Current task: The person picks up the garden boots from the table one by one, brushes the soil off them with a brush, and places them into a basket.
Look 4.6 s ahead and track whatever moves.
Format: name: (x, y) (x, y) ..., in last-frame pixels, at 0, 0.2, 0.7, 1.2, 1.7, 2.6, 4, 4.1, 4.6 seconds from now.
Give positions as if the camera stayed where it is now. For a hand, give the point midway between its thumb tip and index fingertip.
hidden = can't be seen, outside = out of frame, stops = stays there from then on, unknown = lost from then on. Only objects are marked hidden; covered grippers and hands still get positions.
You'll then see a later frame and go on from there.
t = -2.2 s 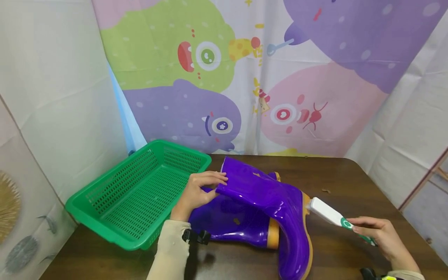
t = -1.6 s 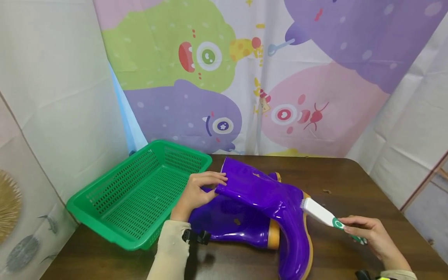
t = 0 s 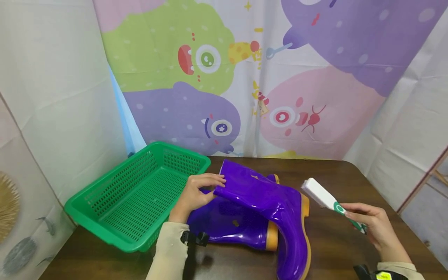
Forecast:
white and green brush: (333, 204) (316, 195) (283, 174) (264, 180) (273, 184) (279, 187) (287, 185) (290, 185) (270, 190)
right hand: (334, 205) (318, 195) (287, 178) (269, 182) (278, 184) (282, 187) (290, 186) (292, 184) (275, 189)

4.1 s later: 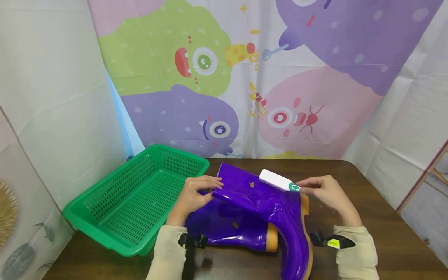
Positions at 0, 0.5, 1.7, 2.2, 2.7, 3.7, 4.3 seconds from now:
white and green brush: (288, 185) (269, 191) (274, 190) (288, 181) (275, 190) (272, 188) (300, 187)
right hand: (291, 184) (274, 190) (278, 189) (289, 182) (279, 189) (277, 187) (302, 187)

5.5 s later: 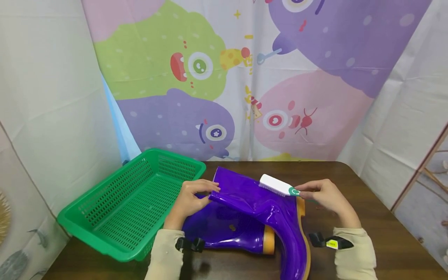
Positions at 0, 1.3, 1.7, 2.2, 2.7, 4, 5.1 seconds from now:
purple rubber boot with orange sole: (271, 209) (270, 208) (271, 209) (271, 209) (273, 209) (296, 221) (294, 206)
white and green brush: (288, 190) (295, 186) (297, 191) (305, 191) (308, 190) (316, 183) (328, 181)
left hand: (216, 191) (216, 190) (216, 190) (217, 190) (220, 187) (282, 177) (304, 152)
right hand: (291, 189) (299, 185) (300, 190) (308, 190) (310, 189) (318, 183) (327, 183)

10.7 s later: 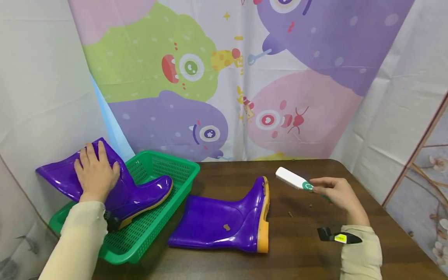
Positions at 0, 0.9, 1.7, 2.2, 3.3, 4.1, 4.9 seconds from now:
purple rubber boot with orange sole: (115, 193) (105, 188) stops
left hand: (111, 151) (167, 146) (210, 164) (219, 181) (215, 200) (213, 198) (208, 196)

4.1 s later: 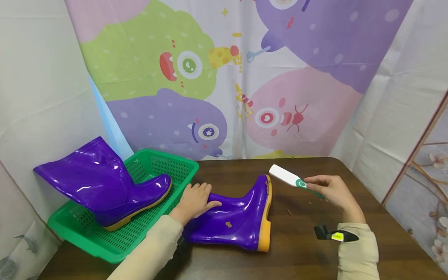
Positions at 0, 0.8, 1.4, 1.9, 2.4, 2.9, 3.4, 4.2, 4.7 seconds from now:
purple rubber boot with orange sole: (228, 220) (230, 220) (233, 218) (239, 212) (246, 211) (249, 213) (254, 208) (243, 200) (240, 196)
left hand: (212, 196) (207, 195) (206, 182) (206, 179) (213, 178) (211, 186) (216, 180) (206, 174) (201, 174)

